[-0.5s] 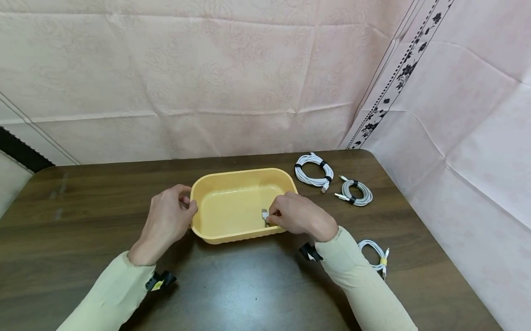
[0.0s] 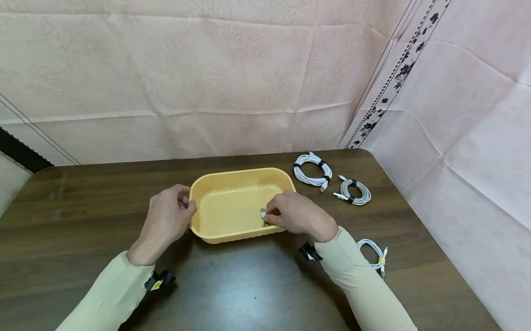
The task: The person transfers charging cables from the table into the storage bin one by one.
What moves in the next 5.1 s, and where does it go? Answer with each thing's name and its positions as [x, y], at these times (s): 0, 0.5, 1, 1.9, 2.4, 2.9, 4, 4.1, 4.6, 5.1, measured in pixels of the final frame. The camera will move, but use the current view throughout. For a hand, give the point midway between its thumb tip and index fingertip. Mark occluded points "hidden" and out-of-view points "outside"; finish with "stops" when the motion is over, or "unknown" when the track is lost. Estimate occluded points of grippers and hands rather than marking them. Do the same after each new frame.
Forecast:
right hand: [265, 223] [262, 217] [265, 212] [273, 209] [278, 210] [282, 212] [288, 214] [289, 213] [290, 215] [294, 215]

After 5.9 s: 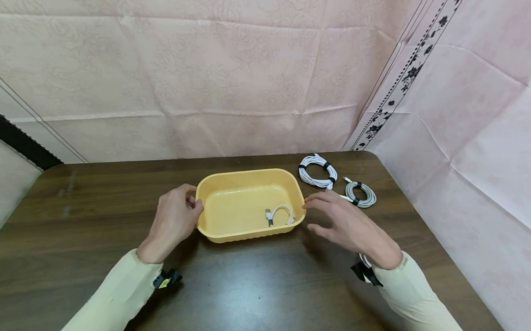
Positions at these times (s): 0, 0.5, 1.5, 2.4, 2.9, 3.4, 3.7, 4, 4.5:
right hand: [304, 217] [306, 219] [313, 222] [324, 226] [326, 228] [327, 229] [329, 230] [331, 231] [336, 233]

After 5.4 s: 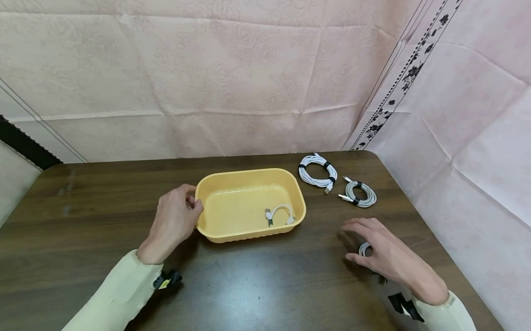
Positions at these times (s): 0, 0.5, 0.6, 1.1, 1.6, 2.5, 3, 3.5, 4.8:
right hand: [342, 242] [346, 245] [346, 245] [348, 249] [351, 251] [354, 254] [356, 257] [358, 258] [360, 256]

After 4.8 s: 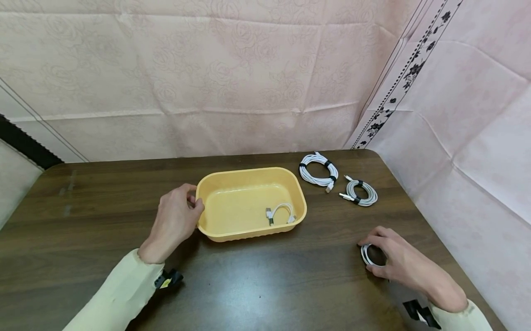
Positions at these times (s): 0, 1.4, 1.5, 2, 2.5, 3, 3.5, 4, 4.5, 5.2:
coiled white cable with yellow tie: [375, 256] [369, 246] [368, 245] [366, 241] [363, 238] [361, 236] [359, 233] [356, 232] [353, 231] [348, 228]
right hand: [361, 255] [354, 246] [354, 245] [352, 242] [349, 239] [347, 236] [344, 233] [342, 233] [340, 231] [334, 229]

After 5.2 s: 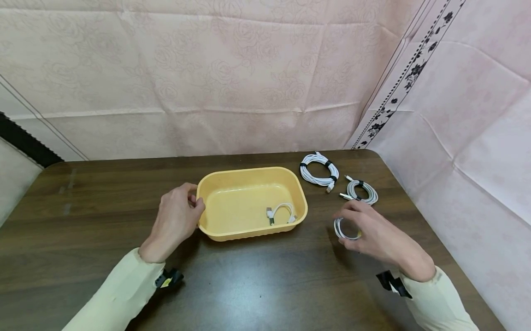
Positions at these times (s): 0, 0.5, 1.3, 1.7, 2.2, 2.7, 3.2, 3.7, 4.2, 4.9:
coiled white cable with yellow tie: [348, 228] [346, 226] [342, 224] [341, 221] [338, 218] [335, 215] [333, 212] [331, 210] [329, 206] [325, 204]
right hand: [335, 229] [332, 227] [328, 224] [327, 222] [325, 219] [322, 216] [320, 213] [318, 210] [315, 207] [312, 204]

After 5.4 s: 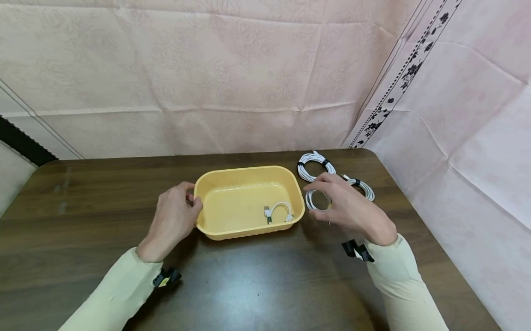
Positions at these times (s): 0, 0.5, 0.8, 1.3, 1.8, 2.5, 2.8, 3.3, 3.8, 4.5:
coiled white cable with yellow tie: [319, 200] [317, 199] [315, 197] [313, 195] [309, 193] [306, 191] [308, 190] [307, 188] [305, 187] [299, 187]
right hand: [306, 201] [304, 199] [302, 198] [299, 196] [296, 194] [294, 192] [294, 191] [294, 188] [291, 187] [286, 186]

